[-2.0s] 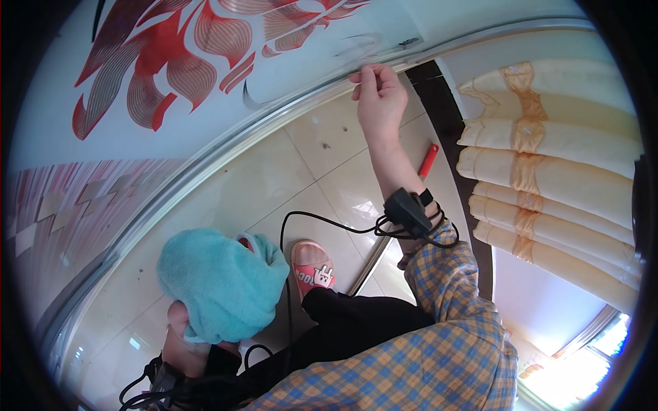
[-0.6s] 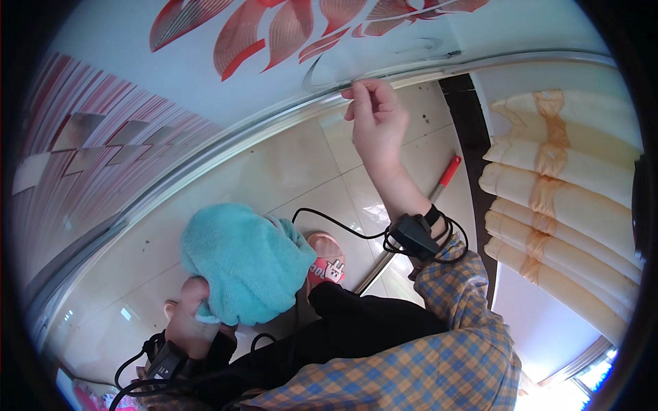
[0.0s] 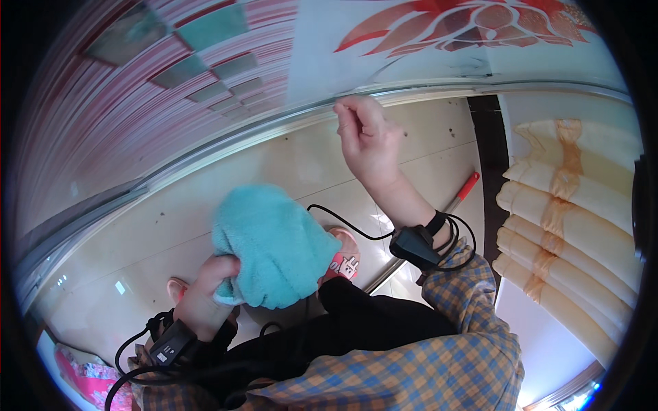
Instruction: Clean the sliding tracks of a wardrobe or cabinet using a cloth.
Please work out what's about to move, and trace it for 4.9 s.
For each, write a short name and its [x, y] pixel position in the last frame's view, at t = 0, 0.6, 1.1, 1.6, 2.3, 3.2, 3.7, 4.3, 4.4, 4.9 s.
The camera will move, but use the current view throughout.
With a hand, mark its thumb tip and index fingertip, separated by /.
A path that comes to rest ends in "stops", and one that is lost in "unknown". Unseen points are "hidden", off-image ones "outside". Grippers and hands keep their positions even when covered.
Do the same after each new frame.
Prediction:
teal and pink cloth: [272, 247] [256, 257] [166, 280] [162, 269] [156, 267] [144, 256] stops
wooden toothpick: [354, 96] [320, 107] [270, 122] [279, 115] [282, 113] [257, 128] [199, 156] [149, 187] stops
left hand: [238, 258]/[269, 214] [226, 274]/[253, 235] [146, 299]/[167, 260] [141, 287]/[160, 251] [138, 284]/[152, 243] [133, 283]/[117, 211] stops
right hand: [348, 106]/[349, 108] [331, 110]/[331, 110] [282, 126]/[280, 127] [298, 113]/[291, 117] [300, 108]/[294, 119] [275, 124]/[269, 128] [197, 162]/[199, 166] [157, 187]/[155, 183] stops

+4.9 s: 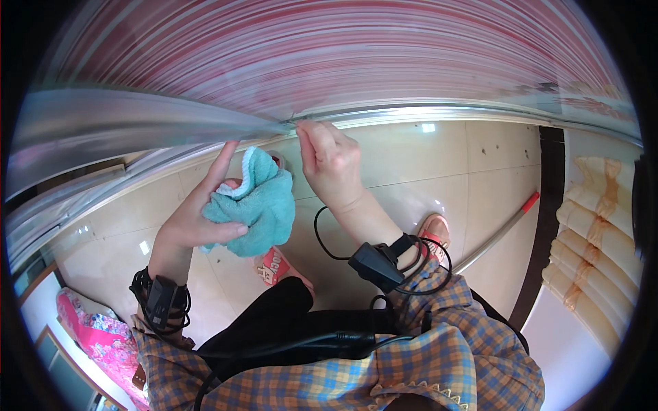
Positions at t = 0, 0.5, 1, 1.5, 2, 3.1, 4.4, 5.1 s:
teal and pink cloth: [255, 202] [253, 209] [257, 209] [264, 214] [297, 230] [491, 203] [557, 221] [530, 192]
wooden toothpick: [292, 125] [387, 110] [426, 108] [456, 112] hidden [541, 186] [559, 199] hidden
left hand: [240, 231]/[231, 144] [238, 238]/[238, 147] [239, 238]/[241, 148] [245, 245]/[259, 164] [276, 261]/[302, 174] [506, 215]/[475, 155] [596, 237]/[554, 185] [514, 172]/[513, 196]
right hand: [309, 130]/[307, 125] [398, 118]/[399, 115] [433, 116]/[434, 114] [464, 120]/[463, 120] [511, 129]/[502, 133] [549, 181]/[543, 180] [545, 227]/[549, 224] [557, 166]/[562, 162]

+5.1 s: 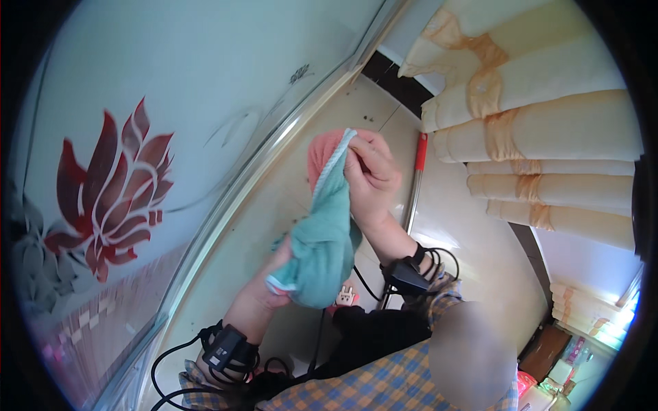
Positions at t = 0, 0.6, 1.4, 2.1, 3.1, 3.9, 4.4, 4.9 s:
teal and pink cloth: [325, 221] [356, 115] [351, 134] [304, 197] [282, 217] [287, 218] [253, 250] [230, 264]
left hand: [292, 220]/[329, 225] [347, 113]/[359, 121] [349, 142]/[357, 142] [316, 219]/[325, 210] [300, 251]/[297, 227] [275, 254]/[297, 232] [251, 285]/[252, 262] [225, 301]/[218, 273]
right hand: [344, 149]/[343, 138] [368, 63]/[368, 56] [350, 78]/[351, 72] [290, 135]/[288, 126] [262, 172]/[260, 163] [274, 153]/[270, 147] [248, 191]/[244, 184] [235, 205]/[233, 199]

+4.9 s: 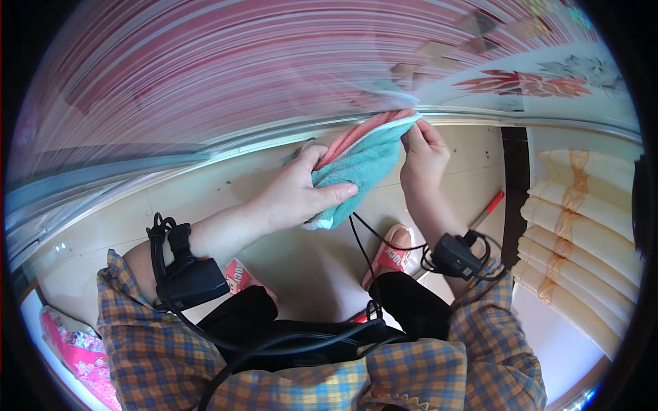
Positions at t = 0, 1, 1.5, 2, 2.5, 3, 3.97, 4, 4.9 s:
teal and pink cloth: [360, 162] [239, 189] [208, 201] [213, 198] [213, 199] [206, 211] [209, 211] [209, 211] [191, 235]
wooden toothpick: hidden hidden hidden hidden hidden hidden [273, 173] [273, 173] [299, 127]
left hand: [352, 192]/[335, 160] [211, 204]/[166, 180] [203, 217]/[171, 174] [204, 221]/[173, 172] [208, 225]/[175, 174] [206, 220]/[171, 172] [196, 249]/[200, 232] [196, 249]/[200, 233] [165, 260]/[168, 245]
right hand: [409, 122]/[406, 117] [286, 142]/[286, 137] [219, 157]/[220, 152] [229, 154]/[223, 150] [227, 159]/[220, 149] [214, 174]/[210, 166] [274, 170]/[267, 174] [273, 171]/[266, 175] [306, 130]/[301, 128]

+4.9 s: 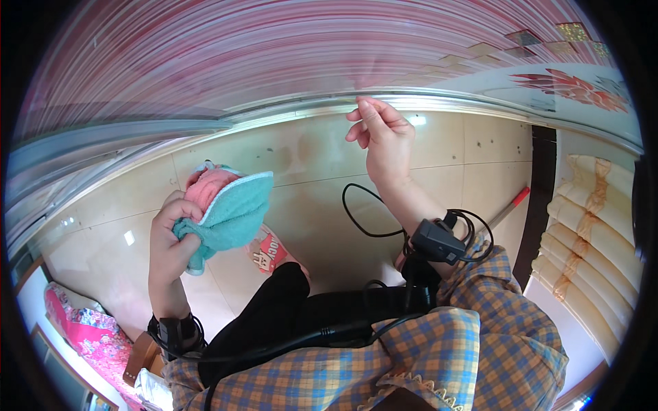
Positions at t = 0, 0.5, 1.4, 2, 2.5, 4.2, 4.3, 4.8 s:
teal and pink cloth: [224, 211] [218, 210] [237, 258] [133, 214] [140, 203] [206, 303] [214, 321] [155, 278]
wooden toothpick: [356, 99] [346, 97] [296, 121] [239, 156] [268, 148] [300, 355] [257, 351] [134, 315]
left hand: [191, 240]/[197, 222] [187, 238]/[193, 220] [223, 252]/[231, 230] [95, 214]/[94, 170] [67, 228]/[65, 166] [211, 300]/[195, 252] [191, 283]/[193, 236] [159, 256]/[197, 236]
right hand: [365, 103]/[357, 100] [356, 101]/[349, 101] [235, 206]/[234, 202] [241, 146]/[248, 155] [269, 169]/[284, 177] [256, 336]/[277, 334] [229, 394]/[261, 373] [117, 305]/[134, 307]

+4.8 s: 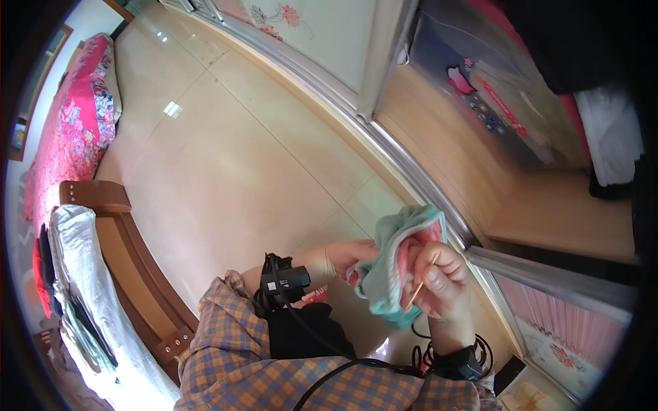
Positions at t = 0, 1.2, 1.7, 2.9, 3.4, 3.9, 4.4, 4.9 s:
teal and pink cloth: [396, 262] hidden hidden hidden hidden [332, 213] [324, 256] [338, 186]
sliding wardrobe door with pale pink stripes and flowers: [308, 36] outside [306, 2] [400, 70] [427, 100] [431, 129] [417, 117] [417, 117]
right hand: [435, 268]/[425, 278] [349, 77]/[356, 74] [361, 76]/[364, 69] [437, 226]/[442, 217] [474, 269]/[480, 263] [480, 255]/[483, 253] [367, 258]/[369, 258] [345, 226]/[344, 226]

